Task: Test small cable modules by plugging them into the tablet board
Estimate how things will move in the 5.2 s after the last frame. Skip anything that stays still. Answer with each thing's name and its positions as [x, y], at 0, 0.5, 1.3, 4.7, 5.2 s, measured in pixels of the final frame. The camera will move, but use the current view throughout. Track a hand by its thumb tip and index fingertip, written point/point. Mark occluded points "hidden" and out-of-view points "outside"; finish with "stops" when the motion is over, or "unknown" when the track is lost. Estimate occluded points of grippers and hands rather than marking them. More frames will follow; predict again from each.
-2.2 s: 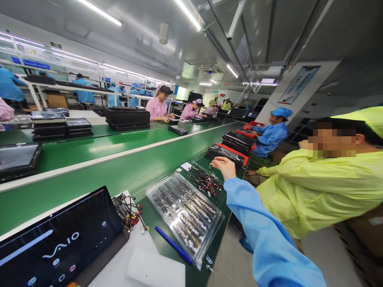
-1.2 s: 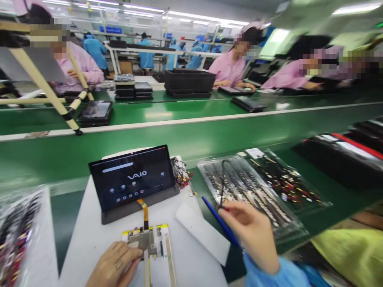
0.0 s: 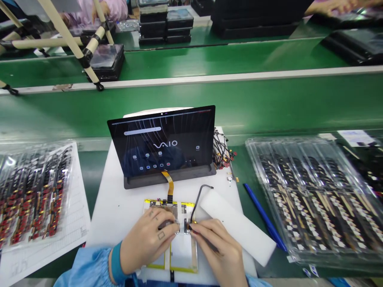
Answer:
thin black cable module: [196, 203] [195, 204] [189, 200] stops
right hand: [197, 229]/[190, 228] [197, 228]/[189, 226] [196, 231]/[186, 221] [230, 134]/[228, 114] [216, 137]/[220, 114]

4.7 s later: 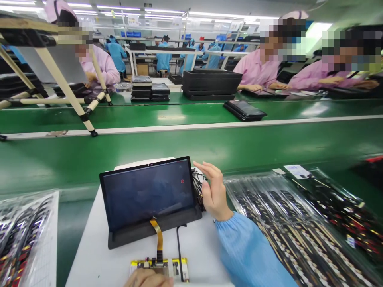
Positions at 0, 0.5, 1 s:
right hand: [205, 179]/[200, 164] [195, 183]/[193, 166] [189, 226]/[186, 227]

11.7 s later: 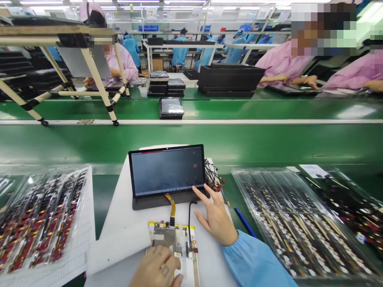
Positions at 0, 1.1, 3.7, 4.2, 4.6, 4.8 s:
empty clear plastic tray: hidden outside hidden hidden [108, 219] [130, 244]
left hand: [175, 264]/[178, 268] [185, 255]/[185, 245] unknown

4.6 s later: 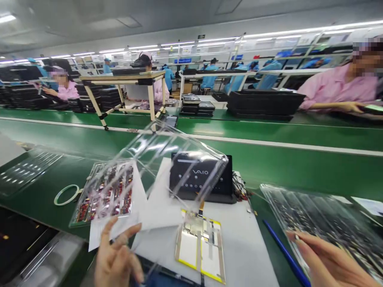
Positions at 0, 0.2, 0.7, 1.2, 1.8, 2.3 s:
thin black cable module: hidden hidden [205, 247] [218, 263] [215, 239] [217, 250]
empty clear plastic tray: [163, 191] [180, 207] [179, 205] [184, 208] [185, 214] [186, 212]
left hand: [124, 244]/[116, 214] [157, 250]/[143, 228] [182, 258]/[162, 237] [188, 264]/[166, 241] [192, 270]/[170, 244] [191, 271]/[170, 244]

